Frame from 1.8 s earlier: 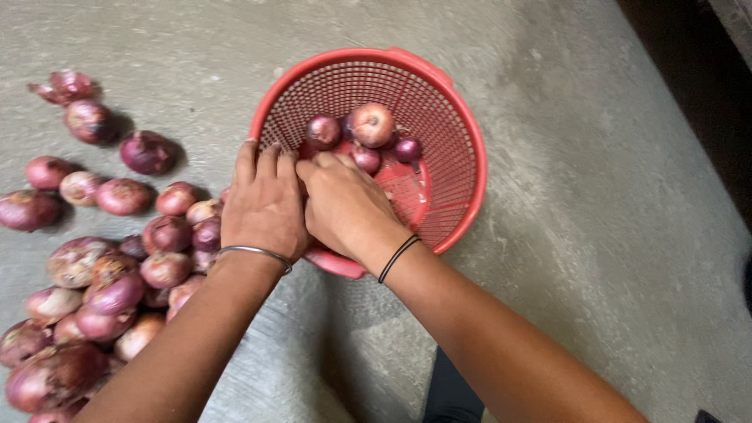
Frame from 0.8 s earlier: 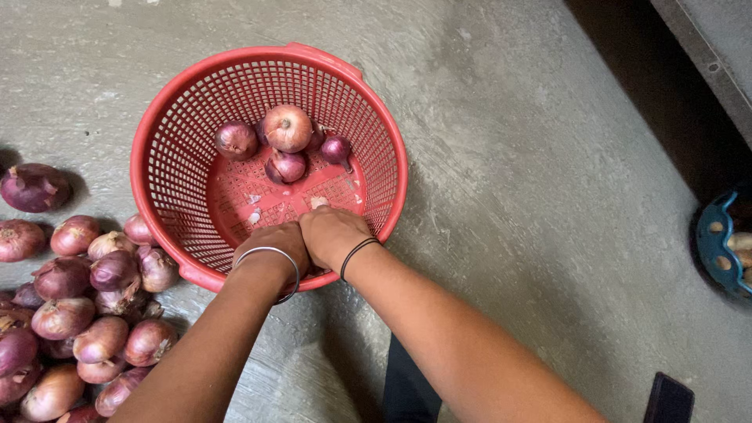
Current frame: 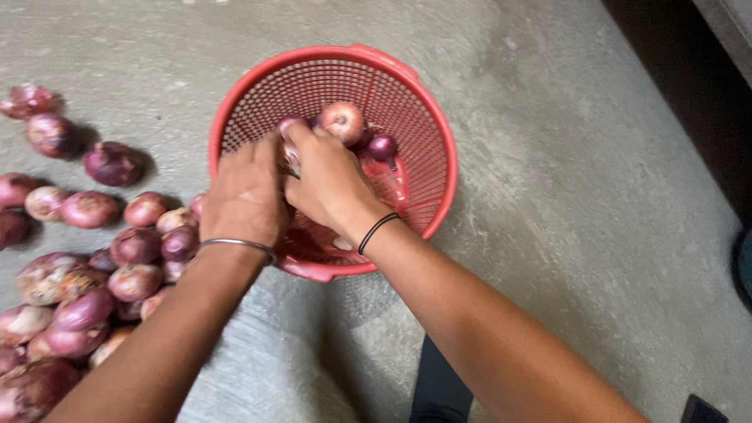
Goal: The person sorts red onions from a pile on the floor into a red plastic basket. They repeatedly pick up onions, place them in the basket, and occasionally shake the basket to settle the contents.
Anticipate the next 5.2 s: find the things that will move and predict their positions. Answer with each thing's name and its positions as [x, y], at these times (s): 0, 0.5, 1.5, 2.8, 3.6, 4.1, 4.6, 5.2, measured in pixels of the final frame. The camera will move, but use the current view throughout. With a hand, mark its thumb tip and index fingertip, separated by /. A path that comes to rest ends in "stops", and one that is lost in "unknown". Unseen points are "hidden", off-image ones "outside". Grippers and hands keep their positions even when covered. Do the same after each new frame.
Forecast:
pale peach-colored onion: [341, 121] [341, 121] [341, 121] [341, 121] [341, 121] [353, 146] [370, 182] [390, 221]
oblong purple onion: hidden hidden hidden hidden hidden hidden [336, 179] [324, 169]
left hand: [276, 187]/[275, 132] [149, 215]/[109, 153] [132, 257]/[94, 231] [199, 171]/[161, 110] [329, 163]/[311, 117] [355, 151]/[327, 134] [355, 214]/[344, 183] [325, 229]/[313, 209]
right hand: [288, 178]/[287, 133] [135, 206]/[100, 150] [116, 258]/[99, 231] [212, 192]/[190, 155] [348, 176]/[338, 128] [358, 183]/[358, 131] [365, 219]/[357, 186] [335, 227]/[327, 209]

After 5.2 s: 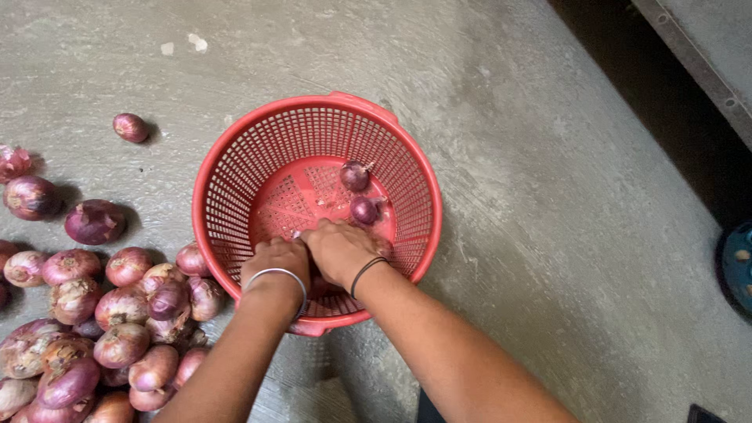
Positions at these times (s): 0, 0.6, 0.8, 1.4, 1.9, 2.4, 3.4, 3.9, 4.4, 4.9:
oblong purple onion: [297, 204] [269, 195] [201, 205] [52, 311] [54, 321] stops
dull reddish onion: [247, 178] [247, 178] [247, 178] [247, 178] [247, 178] hidden hidden hidden [131, 245] [121, 250]
left hand: [306, 263]/[292, 242] [261, 213]/[258, 150] [196, 219]/[184, 155] [86, 311]/[69, 264] [82, 315]/[72, 269] [174, 244]/[170, 196] [277, 248]/[273, 238] [261, 217]/[255, 203] [111, 248]/[109, 227] [126, 293]/[114, 260]
right hand: [316, 262]/[306, 243] [260, 209]/[264, 169] [199, 227]/[196, 172] [54, 318]/[38, 287] [59, 320]/[58, 296] [170, 237]/[160, 212] [282, 269]/[279, 242] [288, 223]/[269, 192] [164, 258]/[111, 204] [162, 290]/[132, 256]

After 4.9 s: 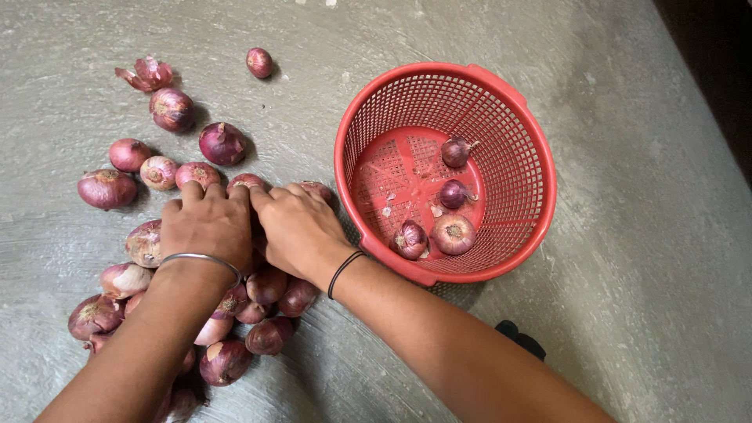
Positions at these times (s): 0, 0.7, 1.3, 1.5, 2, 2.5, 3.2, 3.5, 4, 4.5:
glossy red-purple onion: [410, 240] [410, 240] hidden hidden hidden [407, 172] [251, 226] stops
left hand: [241, 227]/[233, 196] [255, 223]/[250, 189] [362, 195]/[362, 177] [375, 222]/[366, 211] [373, 242]/[369, 228] [374, 192]/[390, 138] [251, 249]/[240, 188] [249, 249]/[236, 187] [305, 199]/[299, 141] [384, 217]/[382, 177]
right hand: [276, 230]/[256, 195] [275, 248]/[266, 194] [359, 233]/[371, 196] [372, 251]/[386, 227] [374, 258]/[380, 246] [385, 190]/[390, 158] [247, 251]/[241, 189] [252, 248]/[245, 199] [312, 210]/[304, 171] [408, 233]/[406, 208]

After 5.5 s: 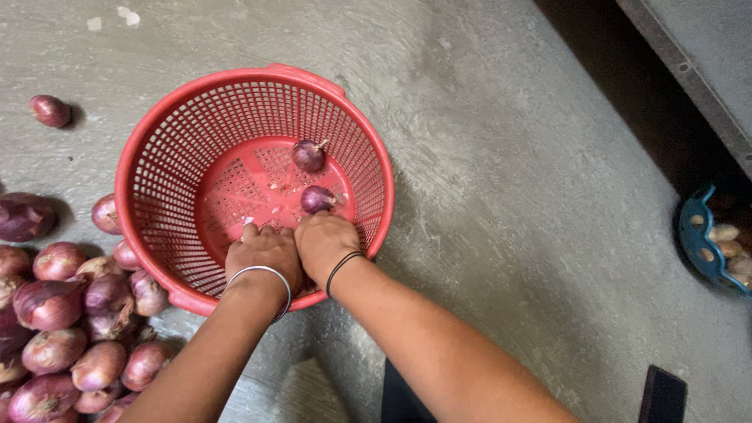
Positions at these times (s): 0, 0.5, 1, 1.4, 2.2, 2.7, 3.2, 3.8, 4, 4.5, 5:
left hand: [305, 268]/[282, 241] [223, 241]/[221, 188] outside [7, 393]/outside [25, 295]/outside [215, 218]/[195, 161] [290, 242]/[277, 190] [286, 246]/[274, 200] [259, 218]/[242, 173] [58, 236]/[21, 170] [83, 248]/[43, 197]
right hand: [311, 234]/[316, 230] [256, 241]/[245, 198] [29, 376]/outside [29, 397]/outside [51, 323]/[26, 284] [245, 224]/[227, 193] [303, 214]/[299, 198] [296, 211]/[290, 198] [261, 200]/[261, 182] [70, 205]/[29, 169] [79, 242]/[45, 210]

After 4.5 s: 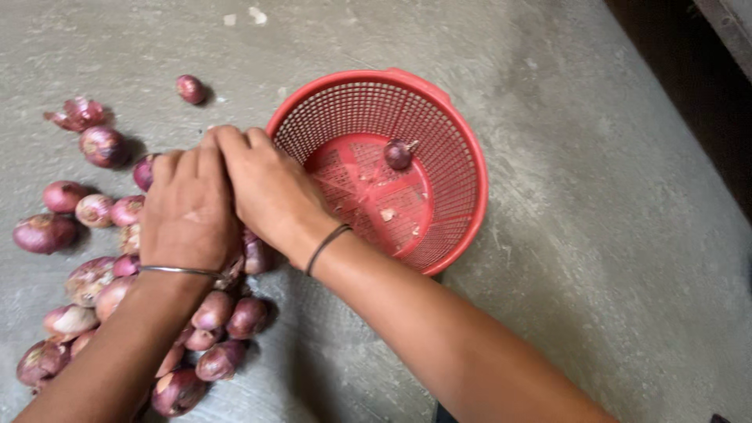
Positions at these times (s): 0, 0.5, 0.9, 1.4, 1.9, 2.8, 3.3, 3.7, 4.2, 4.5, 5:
dark onion with a dry stem: [398, 155] [398, 155] [398, 155] [398, 155] [398, 155] [372, 163] [357, 167] [225, 157] [216, 185] [212, 200] [204, 223]
left hand: [220, 189]/[208, 135] [213, 208]/[193, 163] [224, 226]/[221, 197] [212, 180]/[200, 138] [319, 177]/[298, 124] [357, 221]/[343, 189] [340, 200]/[346, 145] [219, 185]/[219, 123] [209, 230]/[183, 168] [213, 237]/[186, 170] [151, 327]/[139, 232]
right hand: [238, 165]/[218, 134] [215, 201]/[196, 172] [224, 218]/[218, 198] [228, 180]/[205, 148] [338, 167]/[333, 128] [387, 186]/[386, 173] [346, 180]/[351, 155] [233, 177]/[224, 145] [202, 211]/[188, 187] [208, 212]/[201, 198] [263, 341]/[246, 275]

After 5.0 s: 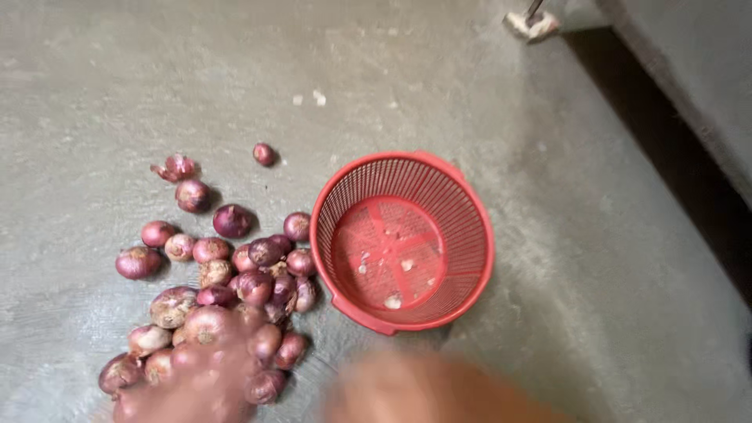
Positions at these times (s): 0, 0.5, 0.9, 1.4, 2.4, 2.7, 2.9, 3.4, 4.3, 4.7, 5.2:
red plastic basket: [402, 241] [402, 241] [402, 241] [402, 241] [371, 210] [339, 194] [321, 194] [347, 169] [358, 231] [389, 146] [314, 243]
left hand: [221, 346]/[221, 263] outside/[280, 349] outside/[311, 369] outside/[345, 362] [276, 234]/[275, 161] [223, 263]/[210, 166] [195, 260]/[179, 179] [106, 217]/[173, 175] [138, 221]/[226, 215] [244, 232]/[223, 198] [365, 219]/[266, 202]
right hand: [344, 355]/[329, 301] outside/[548, 363] outside/[689, 357] [439, 386]/[438, 322] [409, 326]/[382, 295] [440, 187]/[484, 151] [441, 175]/[451, 137] [460, 210]/[468, 174] [445, 250]/[465, 215] [504, 249]/[540, 184] [458, 278]/[450, 231]

